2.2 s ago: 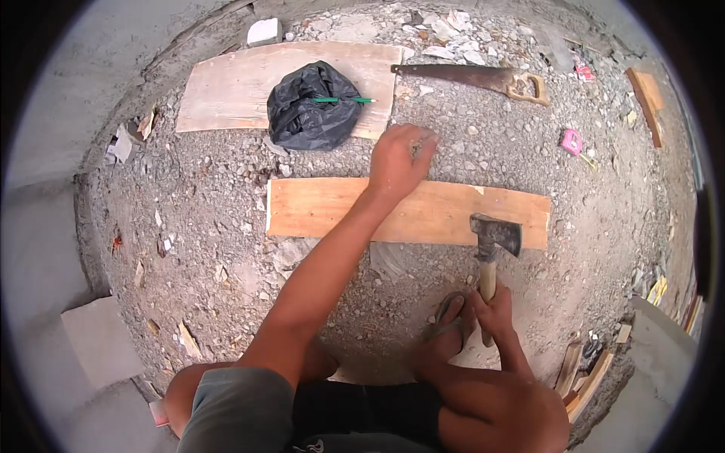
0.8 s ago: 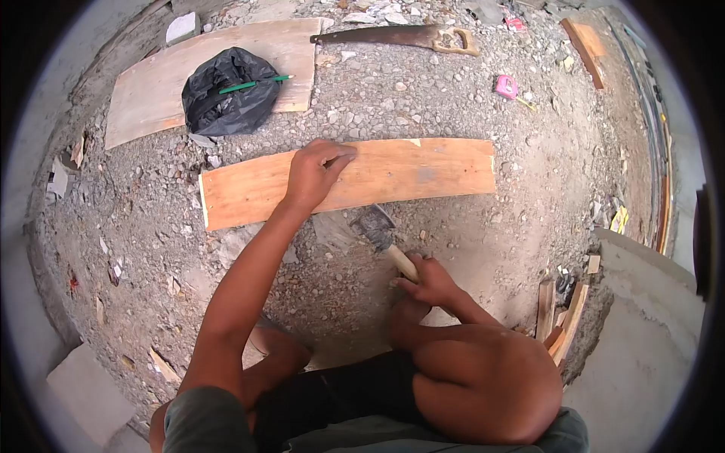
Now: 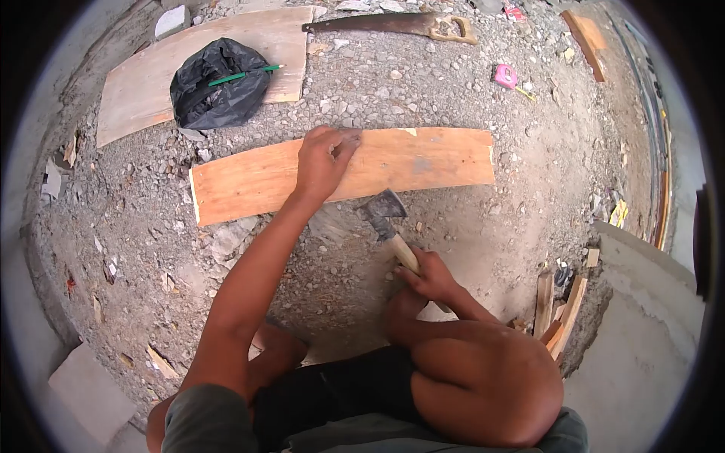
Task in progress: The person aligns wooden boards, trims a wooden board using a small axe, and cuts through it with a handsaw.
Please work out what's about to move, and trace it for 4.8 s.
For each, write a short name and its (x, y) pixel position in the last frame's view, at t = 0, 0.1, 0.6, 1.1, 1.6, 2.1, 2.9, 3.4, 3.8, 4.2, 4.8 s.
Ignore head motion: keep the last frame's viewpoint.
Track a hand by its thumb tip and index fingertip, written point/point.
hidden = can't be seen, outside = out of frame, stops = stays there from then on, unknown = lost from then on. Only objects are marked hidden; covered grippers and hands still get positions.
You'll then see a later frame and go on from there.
small axe with wooden handle: (393, 234) (394, 233) (413, 172) (404, 162) (407, 175) (403, 174) (385, 161) (408, 165) (383, 239) (360, 263) (369, 243)
left hand: (355, 144)/(356, 131) (355, 144)/(356, 130) (355, 146)/(353, 126) (352, 145)/(348, 127) (351, 145)/(346, 125) (333, 134)/(330, 129) (333, 135)/(327, 138) (333, 132)/(327, 136) (240, 95)/(241, 96) (212, 94)/(204, 98) (217, 99)/(213, 92)
right hand: (400, 274)/(404, 258) (400, 271)/(405, 258) (410, 217)/(420, 214) (405, 206)/(418, 200) (399, 207)/(409, 197) (404, 213)/(413, 204) (399, 202)/(406, 198) (397, 204)/(406, 199) (392, 278)/(393, 261) (386, 299)/(384, 274) (395, 273)/(398, 253)

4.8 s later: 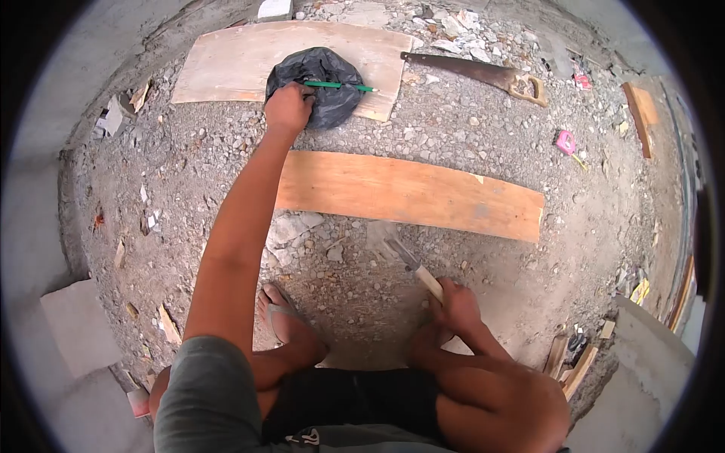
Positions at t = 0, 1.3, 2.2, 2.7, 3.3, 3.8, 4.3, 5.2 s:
small axe with wooden handle: (417, 268) (489, 220) (497, 242) (479, 215) (470, 193) (484, 189) (496, 216) (453, 198)
long orange-brown wooden board: (408, 193) (465, 194) stops
left hand: (311, 97)/(308, 89) (370, 115)/(372, 104) (437, 166)/(437, 162) (439, 172)/(439, 167) (440, 173)/(438, 169) (432, 163)/(432, 157) (417, 160)/(411, 161) (418, 159)/(410, 162)
right hand: (433, 302)/(441, 284) (513, 237)/(526, 228) (481, 264)/(485, 266) (472, 255)/(480, 242) (468, 237)/(478, 223) (469, 245)/(475, 235) (470, 250)/(473, 248) (456, 248)/(462, 256)

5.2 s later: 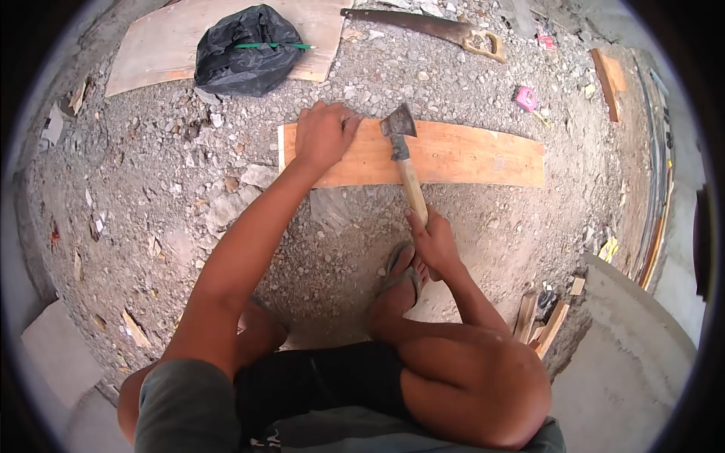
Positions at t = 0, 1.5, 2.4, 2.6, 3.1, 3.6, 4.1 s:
small axe with wooden handle: (403, 157) (530, 234) (530, 234) (530, 234) (530, 234) hidden hidden
long orange-brown wooden board: (415, 153) (369, 119) (306, 113) (387, 101) hidden hidden outside
handsaw with wooden handle: (434, 26) (444, 25) (499, 79) (571, 182) outside outside outside
left hand: (359, 118)/(351, 122) (338, 106)/(311, 109) (242, 59)/(204, 66) outside unknown
right hand: (408, 211)/(415, 219) (491, 62)/(489, 48) (542, 130)/(548, 136) (576, 280)/(577, 284) unknown

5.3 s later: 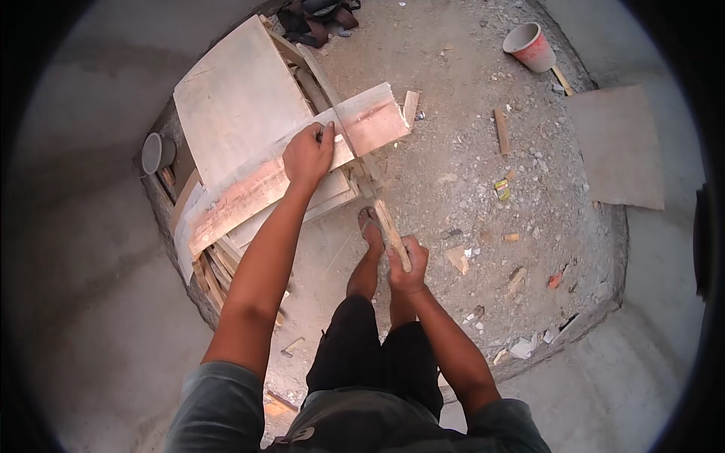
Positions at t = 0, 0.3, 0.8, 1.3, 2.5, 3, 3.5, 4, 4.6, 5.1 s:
handsaw with wooden handle: (369, 187) (372, 186) (371, 186) (366, 181) (342, 136) (331, 119) (326, 111) (324, 107) (347, 149) (359, 167)
left hand: (332, 124)/(324, 140) (327, 113)/(320, 138) stops
right hand: (388, 249)/(395, 249) (392, 247)/(398, 250) (391, 245)/(392, 245) (386, 246)/(392, 249) (370, 196)/(375, 207) (359, 178)/(367, 187) (357, 169)/(363, 178) (354, 158)/(359, 168) (371, 208)/(380, 221) (381, 226)/(388, 235)

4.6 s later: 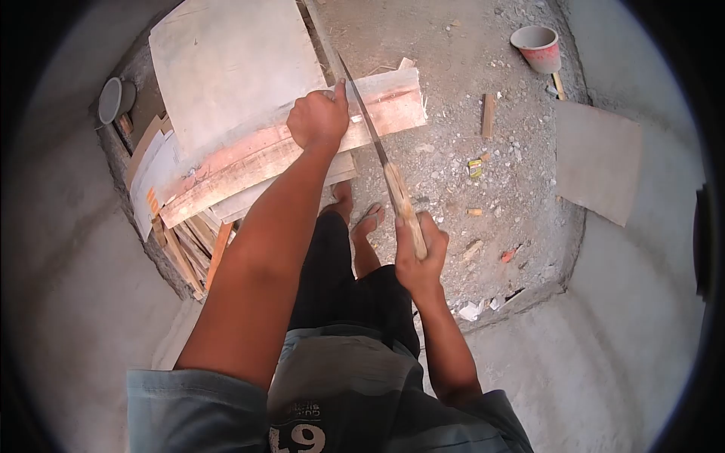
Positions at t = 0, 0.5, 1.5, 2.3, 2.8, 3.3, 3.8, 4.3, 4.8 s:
long orange-brown wooden board: (290, 143) (290, 143) (292, 143) (301, 130) stops
handsaw with wooden handle: (378, 147) (386, 169) (398, 203) (381, 116) (384, 115) (382, 124) (388, 127) (388, 130) (393, 136)
right hand: (397, 217)/(403, 230) (404, 236)/(408, 243) (414, 270)/(418, 280) (392, 173)/(398, 183) (395, 184)/(403, 192) (395, 204)/(402, 200) (398, 194)/(406, 200) (401, 199)/(407, 200) (401, 209)/(407, 213)

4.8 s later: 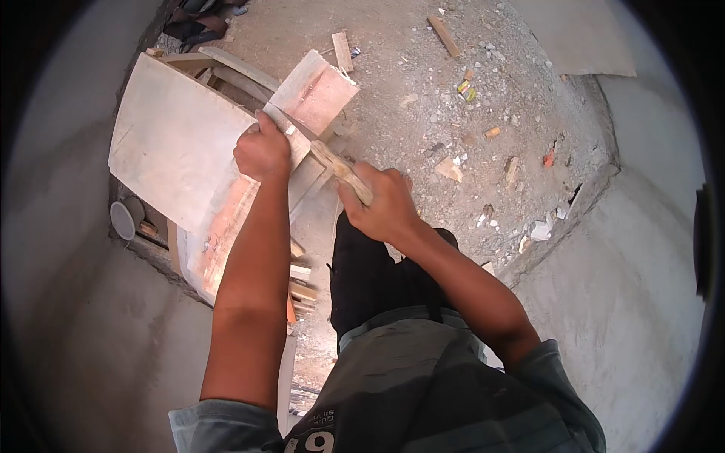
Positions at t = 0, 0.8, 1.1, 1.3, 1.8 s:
long orange-brown wooden board: (252, 170) (250, 172) (232, 203) (235, 195) (264, 234)
handsaw with wooden handle: (306, 135) (348, 176) (389, 206) (473, 261) (423, 327)
left hand: (264, 111)/(268, 132) (264, 109)/(270, 129) (262, 110)/(269, 129) (260, 108)/(266, 126) (315, 172)/(285, 134)
right hand: (354, 194)/(367, 192) (393, 236)/(400, 234) (418, 255)/(426, 259) (462, 296)/(470, 302) (425, 344)/(425, 348)

